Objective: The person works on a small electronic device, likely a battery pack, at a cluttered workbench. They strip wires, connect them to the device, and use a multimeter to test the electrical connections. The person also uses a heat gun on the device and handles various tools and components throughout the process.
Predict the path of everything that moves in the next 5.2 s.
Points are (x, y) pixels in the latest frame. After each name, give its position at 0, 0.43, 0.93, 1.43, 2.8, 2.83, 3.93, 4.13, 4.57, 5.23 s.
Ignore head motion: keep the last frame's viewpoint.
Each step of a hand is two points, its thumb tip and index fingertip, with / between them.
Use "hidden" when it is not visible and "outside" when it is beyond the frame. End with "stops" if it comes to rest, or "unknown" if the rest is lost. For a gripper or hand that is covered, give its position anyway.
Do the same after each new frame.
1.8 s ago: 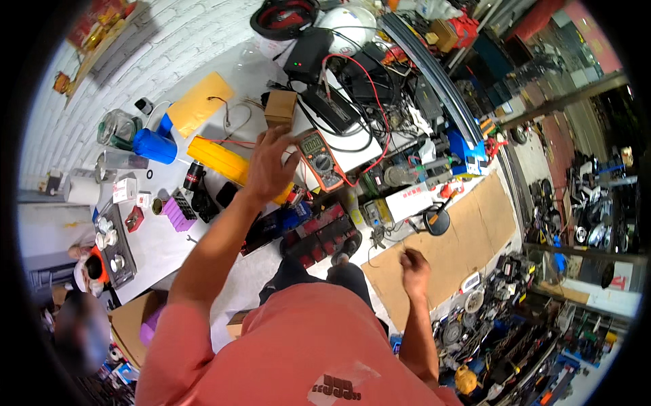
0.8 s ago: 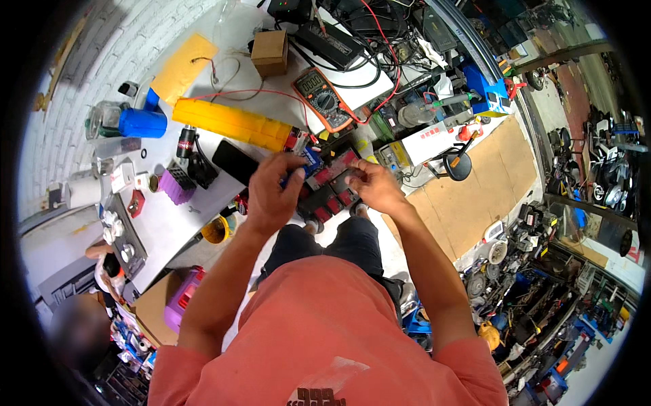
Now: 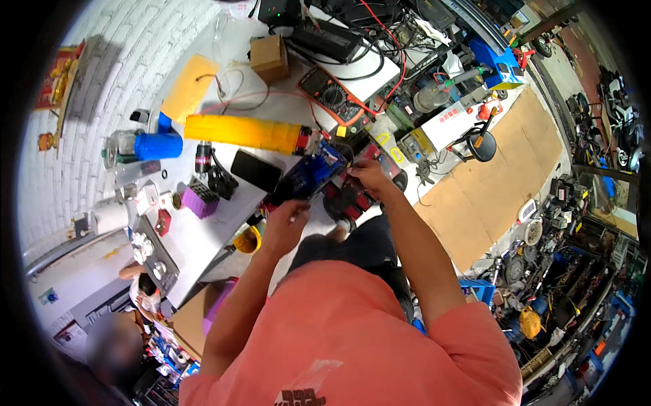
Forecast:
thin black wire: (328, 183) (349, 186) (345, 187) (347, 178) hidden hidden hidden hidden hidden hidden
left hand: (307, 214)/(306, 206) (347, 199)/(351, 203) (345, 211)/(341, 212) (345, 214)/(350, 214) (379, 168)/(377, 186) (379, 169)/(376, 186) (358, 174)/(361, 180) (361, 175)/(365, 180) (363, 172)/(364, 176) (424, 172)/(420, 177)
right hand: (348, 174)/(349, 171) (359, 167)/(354, 170) (361, 139)/(344, 158) (374, 142)/(360, 156) (460, 235)/(457, 231) (465, 234)/(462, 230) (496, 245)/(496, 239) (493, 251)/(494, 244) (507, 261)/(507, 254) (543, 258)/(540, 257)

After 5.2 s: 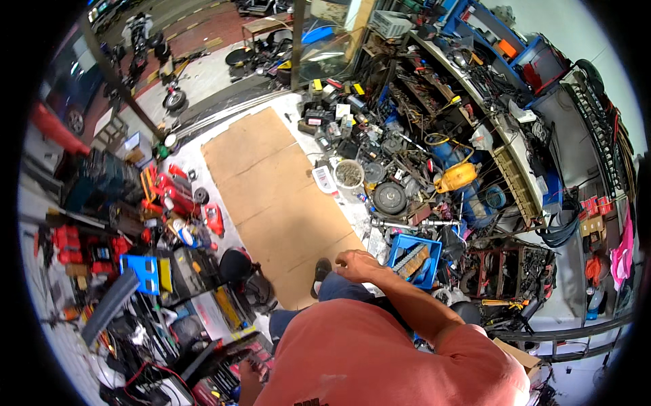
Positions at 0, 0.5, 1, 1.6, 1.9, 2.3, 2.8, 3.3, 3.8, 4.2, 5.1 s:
green-handled wire stripper: hidden hidden hidden hidden hidden (488, 62) (421, 113) (309, 191) (225, 311) (223, 218) (218, 400)
left hand: (245, 355)/(248, 360) (218, 244)/(219, 246) (319, 67)/(318, 69) (429, 63)/(426, 58) (425, 62)/(426, 60) (424, 64)/(425, 63) (433, 63)/(430, 60) (352, 154)/(348, 150) (367, 299)/(365, 293) (268, 387)/(271, 385) outside
right hand: (337, 271)/(341, 263) (332, 170)/(335, 171) (375, 119)/(376, 125) (460, 65)/(461, 69) (487, 74)/(486, 78) (494, 69)/(497, 73) (422, 111)/(425, 118) (302, 187)/(317, 186) (235, 307)/(233, 308) (222, 226)/(225, 226) (223, 397)/(205, 400)

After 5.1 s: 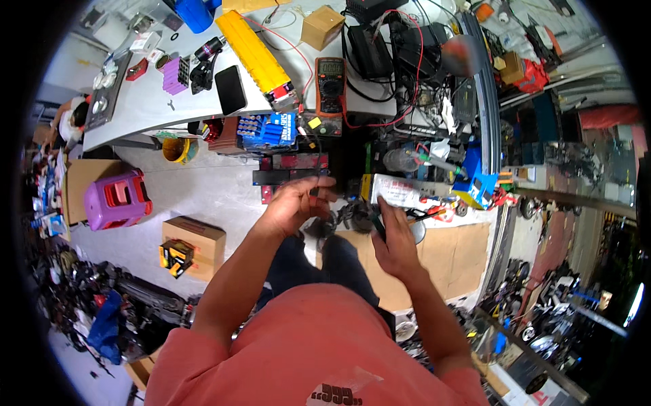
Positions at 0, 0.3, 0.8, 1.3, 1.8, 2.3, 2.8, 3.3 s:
green-handled wire stripper: (377, 222) (332, 206) (324, 176) stops
thin black wire: (318, 171) (292, 169) (298, 157) (304, 154) stops
left hand: (315, 175)/(332, 182) (286, 156)/(300, 170) (297, 145)/(294, 166) (302, 141)/(303, 161) (301, 141)/(303, 158) (303, 141)/(313, 159) (301, 137)/(312, 157) (302, 135)/(316, 153)
right hand: (378, 235)/(385, 200) (334, 221)/(341, 177) (344, 190)/(346, 149) (345, 195)/(347, 145) (343, 195)/(346, 149) (333, 212)/(348, 157) (327, 217)/(343, 163) (345, 195)/(344, 171)

